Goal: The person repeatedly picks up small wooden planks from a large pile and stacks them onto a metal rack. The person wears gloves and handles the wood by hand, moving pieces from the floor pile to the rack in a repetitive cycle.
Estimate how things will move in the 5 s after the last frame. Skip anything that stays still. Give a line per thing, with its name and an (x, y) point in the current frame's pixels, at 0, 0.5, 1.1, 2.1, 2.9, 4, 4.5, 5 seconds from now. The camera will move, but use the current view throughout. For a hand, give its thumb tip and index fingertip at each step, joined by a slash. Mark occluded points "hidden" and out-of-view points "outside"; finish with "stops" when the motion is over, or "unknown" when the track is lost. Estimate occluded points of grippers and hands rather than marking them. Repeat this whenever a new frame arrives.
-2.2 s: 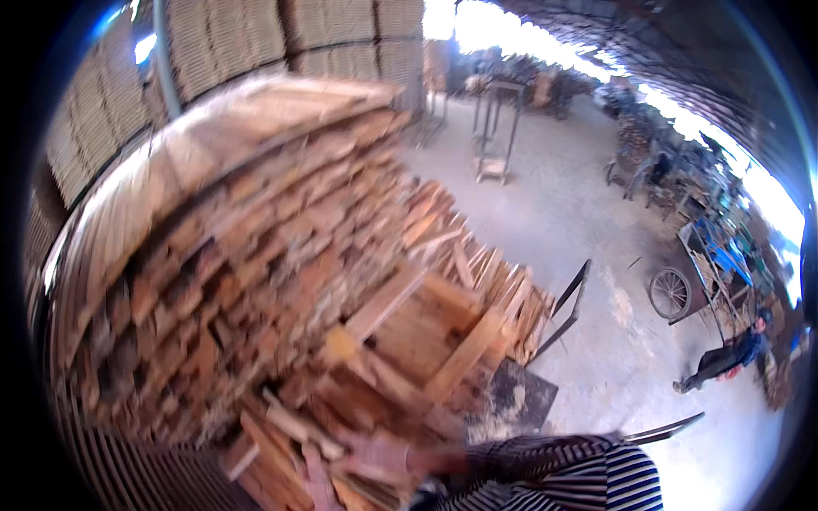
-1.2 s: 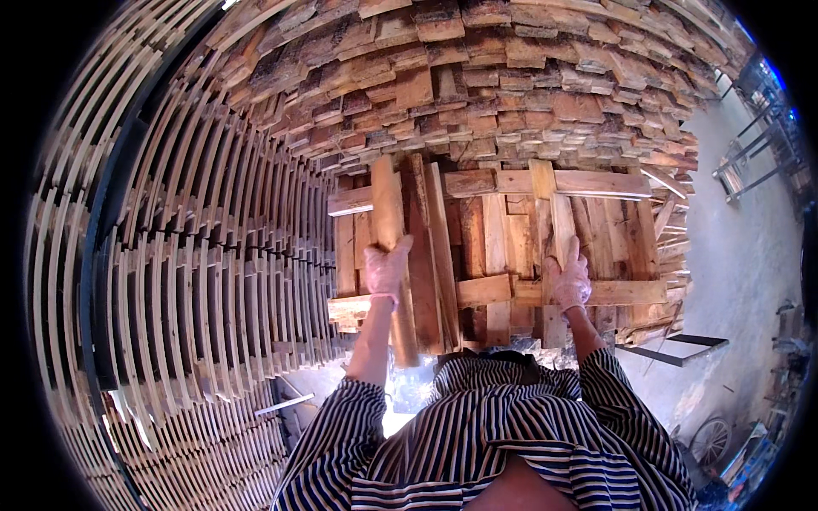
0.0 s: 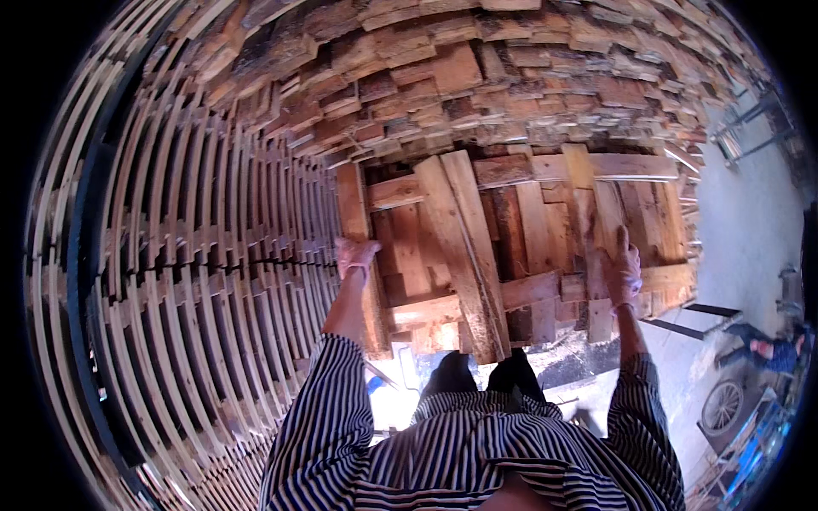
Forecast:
long tan plank: (455, 258) (454, 242) (387, 260) (387, 260) (387, 260) hidden hidden hidden
long pale plank: (479, 253) (479, 253) (471, 253) (411, 272) (411, 272) hidden hidden hidden
short pinkish plank: (606, 255) (600, 263) (600, 263) (484, 257) (403, 188) hidden hidden hidden
yellow-tipped plank: (588, 239) (588, 239) (588, 239) (588, 239) (465, 234) hidden hidden hidden
left hand: (374, 244)/(347, 242) (364, 231)/(354, 221) (366, 238)/(357, 228) (374, 231)/(363, 221) (359, 229)/(349, 225) (669, 189)/(664, 159) (667, 234)/(665, 218) (650, 201)/(657, 196)
right hand: (602, 255)/(626, 225) (444, 227)/(460, 189) (446, 224)/(474, 195) (462, 265)/(485, 230) (464, 240)/(479, 224) (672, 330)/(668, 329) (683, 349)/(679, 350) (668, 299)/(664, 300)

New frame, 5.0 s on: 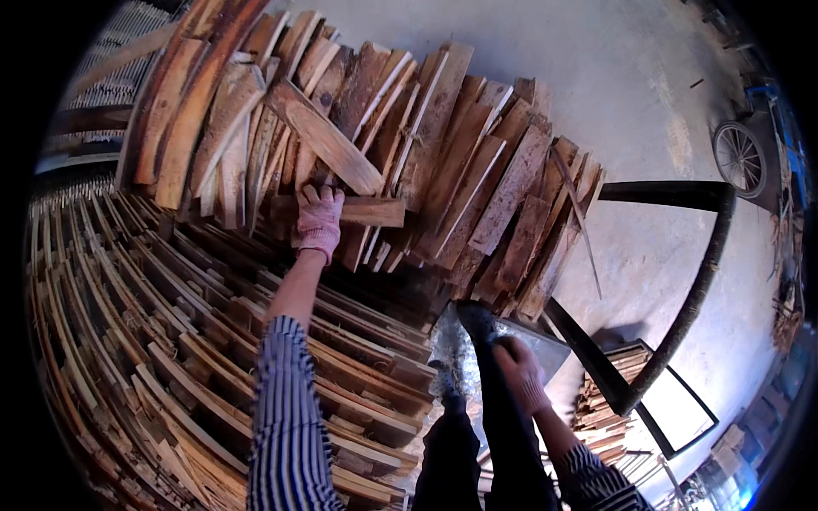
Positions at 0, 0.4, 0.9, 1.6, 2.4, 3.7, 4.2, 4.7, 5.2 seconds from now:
short brown plank: (343, 210) (469, 259) (492, 248) (517, 272) hidden (241, 494) stops
short tan plank: (326, 138) (356, 125) (474, 235) (502, 270) hidden outside outside outside outside
long pale flat board: hidden hidden hidden (420, 165) hidden outside outside stops
bark-edged plank: hidden hidden hidden (405, 185) hidden outside outside stops
left hand: (331, 213)/(333, 186) (414, 186)/(379, 165) (453, 260)/(474, 231) (417, 214)/(404, 208) unknown
right hand: (497, 349)/(500, 339) (449, 260)/(450, 253) (487, 239)/(477, 241) (511, 253)/(499, 252) unknown

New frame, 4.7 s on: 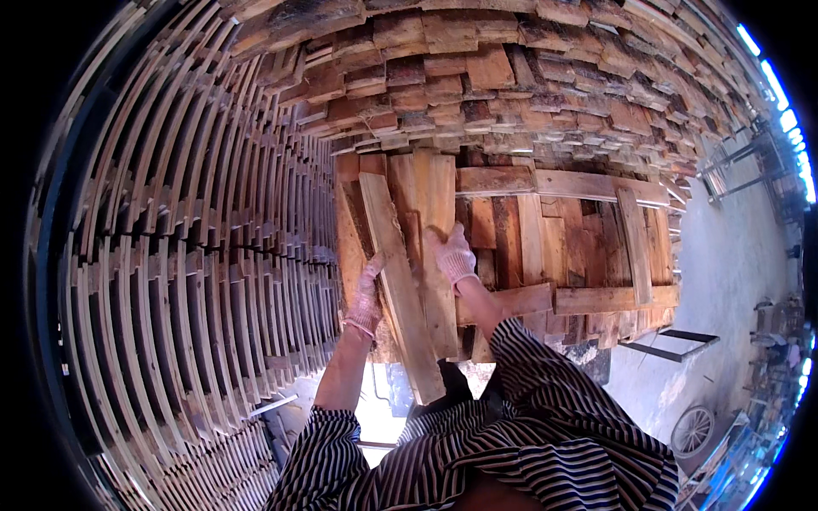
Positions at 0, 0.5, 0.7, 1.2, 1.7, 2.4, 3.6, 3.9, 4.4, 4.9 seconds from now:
short brown plank: (634, 245) (634, 245) (634, 245) (634, 245) (619, 246) (491, 296) hidden hidden hidden hidden
short tan plank: (441, 224) (432, 216) (432, 209) hidden hidden hidden hidden hidden hidden hidden
long pale flat board: (401, 287) (407, 285) (419, 278) (485, 251) (478, 246) (478, 246) hidden hidden hidden hidden
bark-edged plank: (376, 278) (378, 275) (387, 271) (417, 277) (417, 275) (448, 237) hidden hidden hidden hidden
left hand: (380, 256)/(398, 256) (382, 256)/(399, 255) (387, 239)/(404, 243) (400, 229)/(411, 223) (406, 221)/(430, 238) (451, 235)/(444, 233) (639, 284)/(639, 266) (687, 249)/(687, 233) (652, 290)/(648, 271) (645, 282)/(647, 269)
right hand: (428, 232)/(460, 226) (420, 238)/(454, 226) (404, 276)/(432, 233) (464, 252)/(480, 228) (608, 251)/(627, 225) (455, 284)/(473, 248) (611, 308)/(631, 279) (698, 307)/(707, 298) (653, 342)/(651, 341) (653, 293)/(657, 308)

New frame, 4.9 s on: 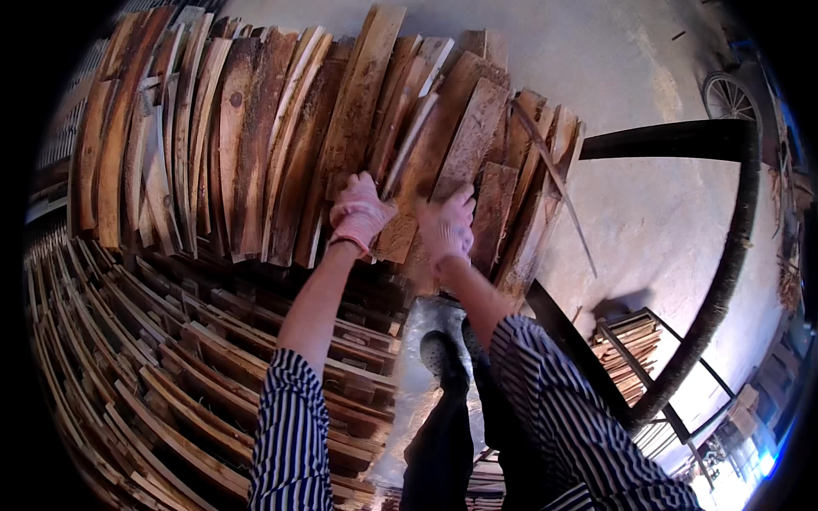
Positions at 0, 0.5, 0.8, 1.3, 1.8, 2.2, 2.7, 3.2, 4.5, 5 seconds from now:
short white-edged plank: (406, 156) (436, 205) (452, 215) (426, 213) (528, 318) hidden outside outside outside hidden
dark-ended brown plank: (465, 160) (454, 188) (471, 205) (446, 208) (577, 303) hidden outside outside stops
pair of long rough planks: (362, 102) (362, 102) (337, 123) (390, 182) (360, 439) hidden hidden outside outside outside
left hand: (391, 205)/(364, 183) (413, 266)/(412, 241) (348, 169)/(303, 154) (415, 275)/(390, 246) (518, 506)/(397, 418) unknown
right hand: (422, 204)/(475, 190) (426, 242)/(433, 214) (463, 240)/(450, 240) (441, 252)/(440, 223) (509, 451)/(470, 404) unknown

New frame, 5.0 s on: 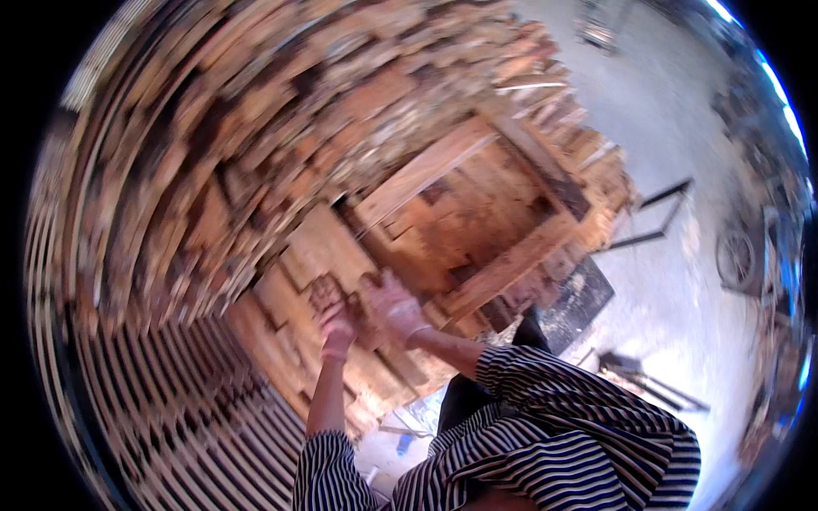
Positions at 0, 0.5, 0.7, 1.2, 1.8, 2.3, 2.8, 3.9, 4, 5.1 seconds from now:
pair of long rough planks: (355, 291) (397, 305) (397, 305) hidden hidden hidden hidden hidden hidden hidden
bundle of long bark-edged planks: hidden hidden hidden (587, 141) (554, 156) (595, 170) (603, 176) (626, 118) (623, 111) (384, 224)
long orange plank: hidden hidden hidden hidden hidden (617, 150) (625, 162) (688, 91) (690, 82) (459, 125)
long pale knotted plank: hidden hidden hidden hidden hidden (617, 160) (622, 176) hidden hidden (427, 104)
left hand: (351, 294)/(323, 274) (343, 297)/(318, 278) (388, 216)/(365, 205) (564, 151)/(554, 168) (525, 168)/(525, 177) (603, 191)/(602, 202) (614, 180)/(605, 188) (687, 166)/(637, 129) (687, 152)/(630, 118) (431, 246)/(421, 232)
right hand: (373, 303)/(367, 278) (508, 292)/(503, 268) (578, 281)/(576, 271) (617, 227)/(614, 227) (585, 202)/(582, 205) (615, 173)/(614, 174) (619, 189)/(614, 192) (672, 143)/(660, 128) (674, 140)/(660, 123) (504, 214)/(485, 159)

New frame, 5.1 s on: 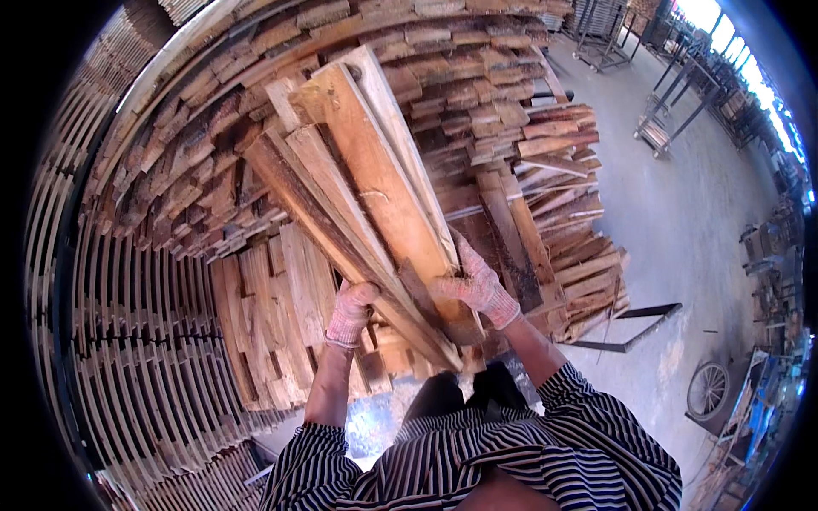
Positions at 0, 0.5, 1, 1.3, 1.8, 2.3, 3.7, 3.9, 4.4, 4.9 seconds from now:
dark-ended brown plank: (509, 239) (509, 239) (509, 239) (509, 239) (509, 239) (509, 239) (389, 264) (350, 257) (349, 271) (349, 271)
bundle of long bark-edged planks: (348, 249) (366, 303) (311, 343) (303, 348) (304, 342) (299, 343) (299, 343) (294, 342) (333, 335) (330, 333)
long orange plank: (394, 204) (488, 274) (466, 260) (393, 303) (373, 348) stops
long pale knotted plank: (412, 166) (493, 268) (481, 246) (475, 266) (475, 266) (366, 297) (348, 298) stops
left hand: (375, 282)/(376, 267) (361, 300)/(368, 296) (272, 335)/(286, 326) (272, 326)/(287, 317) (272, 324)/(290, 317) (276, 318)/(296, 313) (272, 322)/(294, 317) (272, 318)/(293, 312) (291, 317)/(327, 298) (301, 311)/(324, 300)
right hand: (437, 281)/(446, 229) (492, 284)/(485, 271) (446, 283)/(471, 238) (401, 312)/(421, 272) (423, 268)/(440, 239) (364, 293)/(372, 273) (400, 268)/(413, 240) (373, 245)/(379, 227) (443, 258)/(468, 225) (368, 355)/(380, 311)

